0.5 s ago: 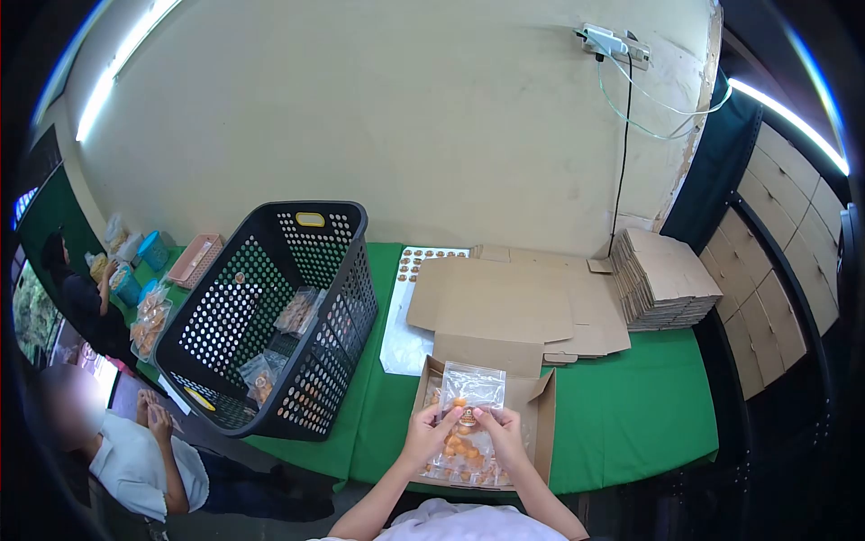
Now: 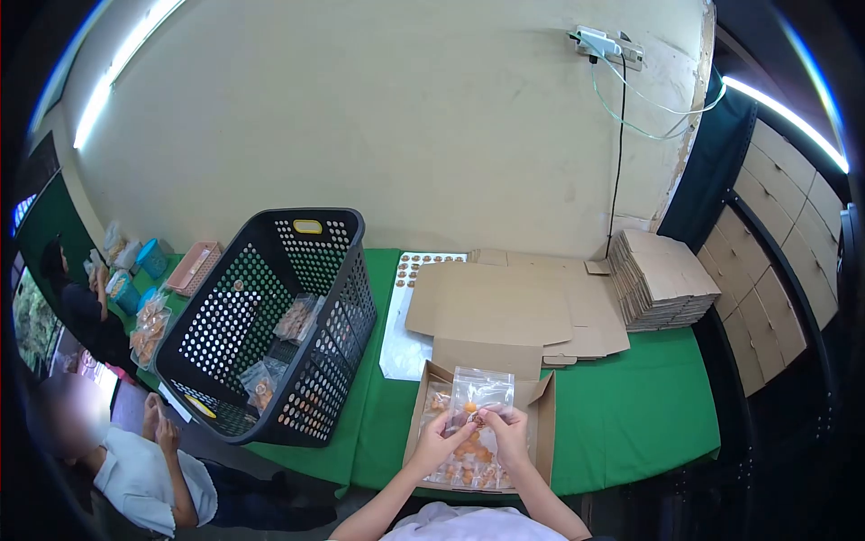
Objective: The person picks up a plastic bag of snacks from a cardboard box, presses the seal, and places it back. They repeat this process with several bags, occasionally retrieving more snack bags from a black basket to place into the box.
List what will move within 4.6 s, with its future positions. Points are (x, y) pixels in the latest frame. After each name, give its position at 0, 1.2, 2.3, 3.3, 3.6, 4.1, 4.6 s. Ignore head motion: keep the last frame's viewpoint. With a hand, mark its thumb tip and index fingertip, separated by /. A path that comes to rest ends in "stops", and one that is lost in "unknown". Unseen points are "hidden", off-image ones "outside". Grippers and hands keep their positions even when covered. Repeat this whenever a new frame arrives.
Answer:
clear zip bag of orange snacks: (478, 417) (483, 418) (475, 414) (466, 422) (469, 423) (475, 426) (454, 417)
left hand: (473, 426)/(472, 414) (478, 425)/(479, 425) (466, 416)/(468, 412) (461, 418)/(463, 417) (462, 425)/(465, 422) (464, 426)/(466, 425) (446, 417)/(450, 412)
right hand: (483, 412)/(480, 411) (489, 412)/(486, 413) (480, 422)/(475, 419) (473, 418)/(468, 417) (476, 424)/(471, 423) (476, 425)/(475, 422) (458, 410)/(455, 409)

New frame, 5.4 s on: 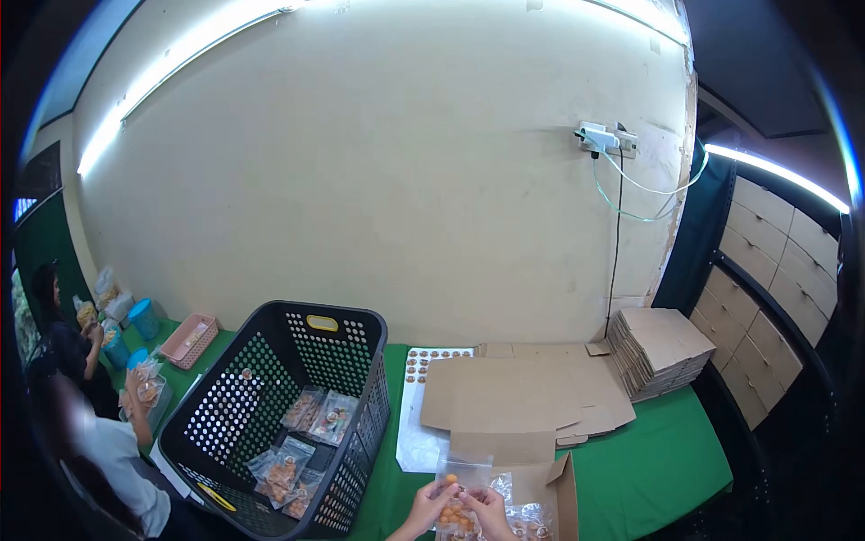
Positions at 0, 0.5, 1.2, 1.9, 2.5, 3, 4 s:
clear zip bag of orange snacks: (459, 496) (487, 520) (499, 496) (530, 504) (526, 518) (520, 526) (504, 527)
left hand: (453, 485)/(456, 482) (482, 503)/(484, 499) (484, 477)/(482, 475) (518, 479)/(511, 474) (527, 501)/(525, 496) (505, 500)/(506, 502) (482, 534)/(490, 534)
right hand: (461, 495)/(461, 492) (494, 498)/(492, 496) (510, 483)/(511, 482) (551, 503)/(553, 505) (536, 502)/(534, 494) (543, 501)/(530, 501) (548, 489)/(529, 490)

